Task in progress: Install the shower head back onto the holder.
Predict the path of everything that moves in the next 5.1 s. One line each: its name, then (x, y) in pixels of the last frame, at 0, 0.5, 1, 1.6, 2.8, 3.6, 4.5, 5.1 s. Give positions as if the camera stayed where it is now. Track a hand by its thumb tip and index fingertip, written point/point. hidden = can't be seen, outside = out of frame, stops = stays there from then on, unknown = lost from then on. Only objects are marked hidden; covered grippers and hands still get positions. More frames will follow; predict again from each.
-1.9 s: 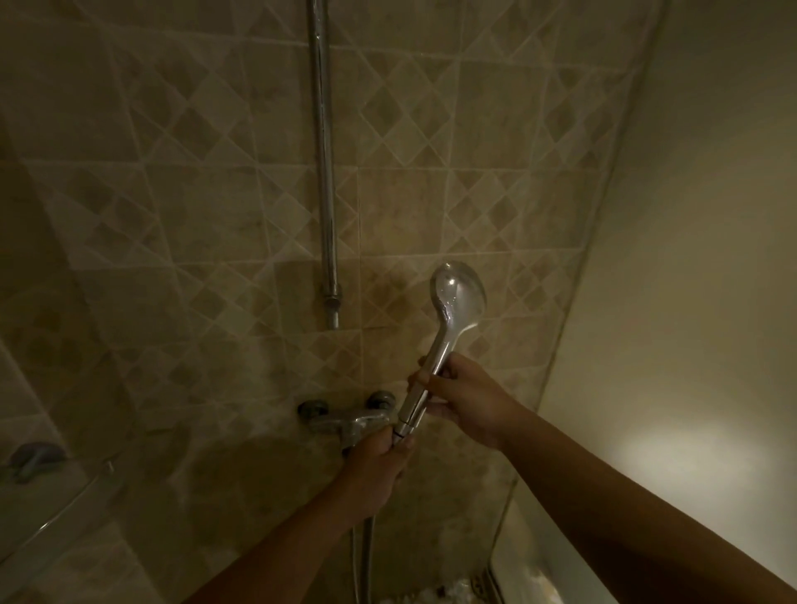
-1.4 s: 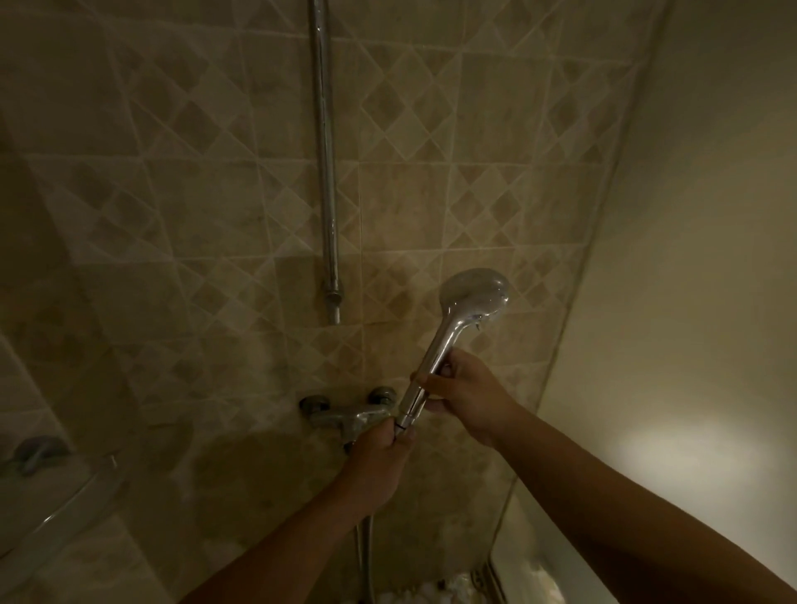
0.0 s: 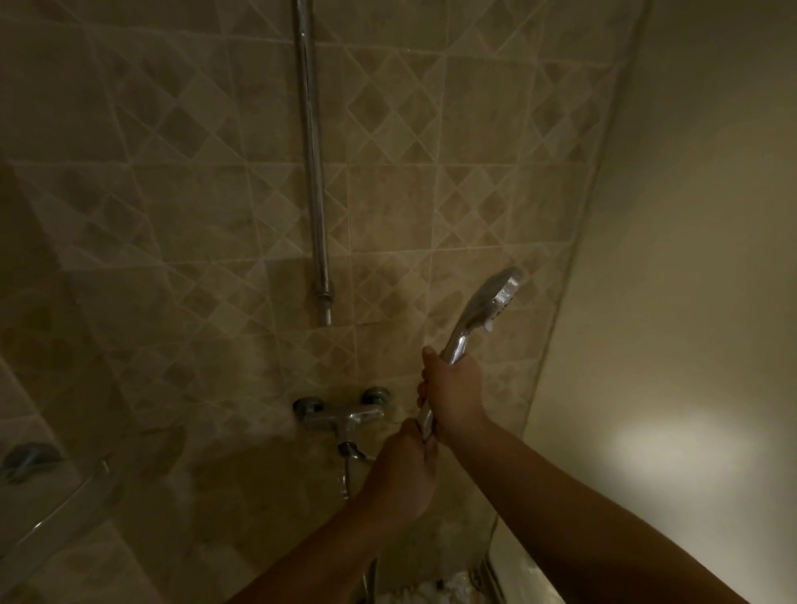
chrome handheld shower head: (466, 329) (489, 376) (500, 432) (521, 456) (532, 496) (525, 455) stops
flexible metal shower hose: (371, 579) (398, 586) (436, 578) (432, 574) (448, 598) (432, 548) (430, 574) (429, 562)
left hand: (431, 431)/(427, 437) (455, 474)/(449, 462) (388, 468)/(391, 474) (368, 435)/(367, 442) (367, 448)/(366, 452) (365, 446)/(362, 450) (365, 450)/(370, 447) (361, 444)/(367, 447)
right hand: (426, 349)/(432, 364) (444, 386)/(449, 410) (472, 443)/(479, 442) (488, 467)/(494, 465) (511, 521)/(513, 506) (504, 478)/(506, 464) (507, 473)/(514, 454) (502, 468)/(508, 459)

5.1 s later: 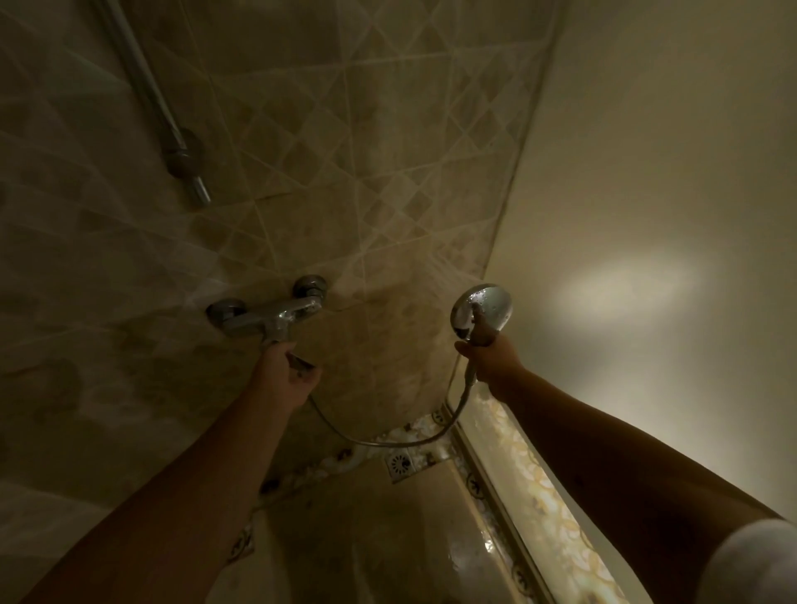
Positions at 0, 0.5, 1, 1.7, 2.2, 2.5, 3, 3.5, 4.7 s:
chrome handheld shower head: (481, 324) (484, 324) (482, 323) (479, 322) (479, 320) (472, 313) (453, 302) (375, 224) hidden
flexible metal shower hose: (389, 445) (392, 451) (392, 458) (390, 453) (392, 453) (395, 448) (388, 439) (354, 459) (216, 75)
chrome faucet lever: (296, 361) (295, 360) (293, 360) (289, 358) (289, 358) (290, 350) (282, 350) hidden hidden
left hand: (297, 345)/(306, 346) (294, 340)/(299, 342) (292, 338)/(303, 338) (280, 341)/(295, 341) (278, 345)/(296, 343) (293, 335)/(303, 331) (311, 350)/(324, 353) (377, 308)/(365, 273) outside
right hand: (459, 345)/(464, 334) (461, 345)/(468, 337) (459, 346)/(467, 338) (454, 344)/(461, 337) (456, 343)/(465, 340) (452, 336)/(460, 337) (440, 329)/(443, 321) (391, 277)/(382, 257) outside

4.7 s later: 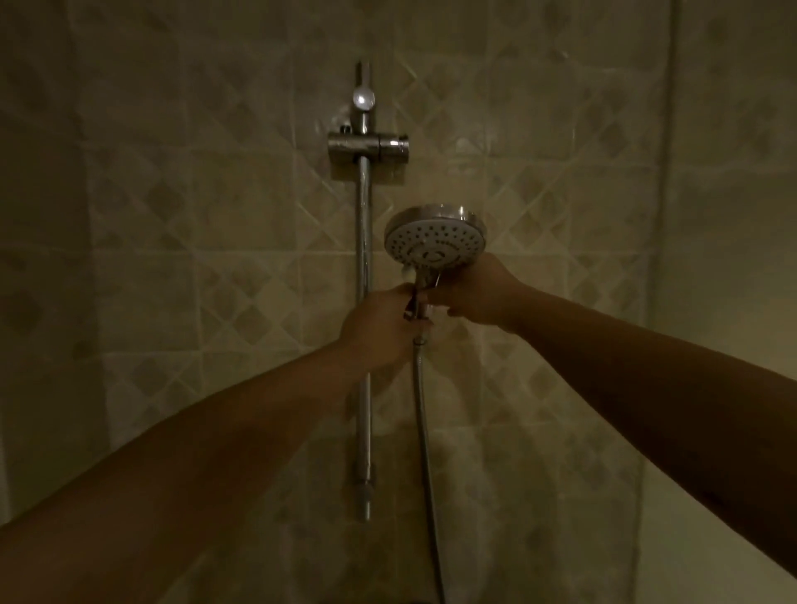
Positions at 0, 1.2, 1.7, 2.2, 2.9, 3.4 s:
chrome handheld shower head: (432, 257) outside outside outside (411, 1) (406, 2)
flexible metal shower hose: (428, 473) (402, 283) (419, 272) (409, 265) (392, 295) (400, 336)
left hand: (431, 324)/(424, 310) (383, 126)/(385, 119) (376, 180)/(382, 131) (380, 188)/(382, 133) (383, 197)/(383, 134) (371, 226)/(375, 186)
right hand: (420, 297)/(424, 280) (389, 118)/(398, 115) (399, 102)/(412, 90) (387, 89)/(395, 78) (388, 116)/(400, 112) (398, 203)/(421, 182)

